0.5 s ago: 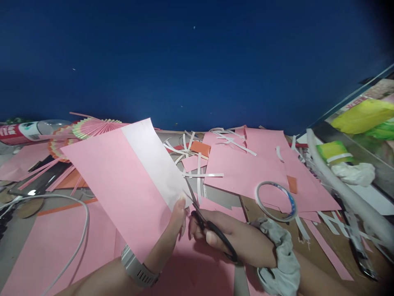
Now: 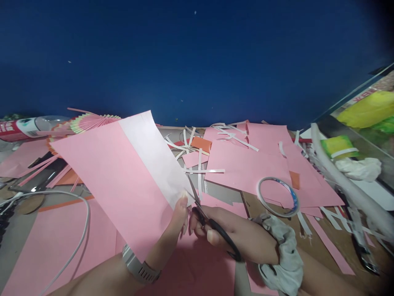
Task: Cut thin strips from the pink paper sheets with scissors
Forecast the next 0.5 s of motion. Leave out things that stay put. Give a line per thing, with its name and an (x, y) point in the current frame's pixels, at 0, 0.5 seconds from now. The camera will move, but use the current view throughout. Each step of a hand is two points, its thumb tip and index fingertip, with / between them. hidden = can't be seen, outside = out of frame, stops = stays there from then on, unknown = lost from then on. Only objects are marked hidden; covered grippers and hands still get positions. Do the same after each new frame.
left hand: (193, 189)/(182, 225) (185, 193)/(178, 225)

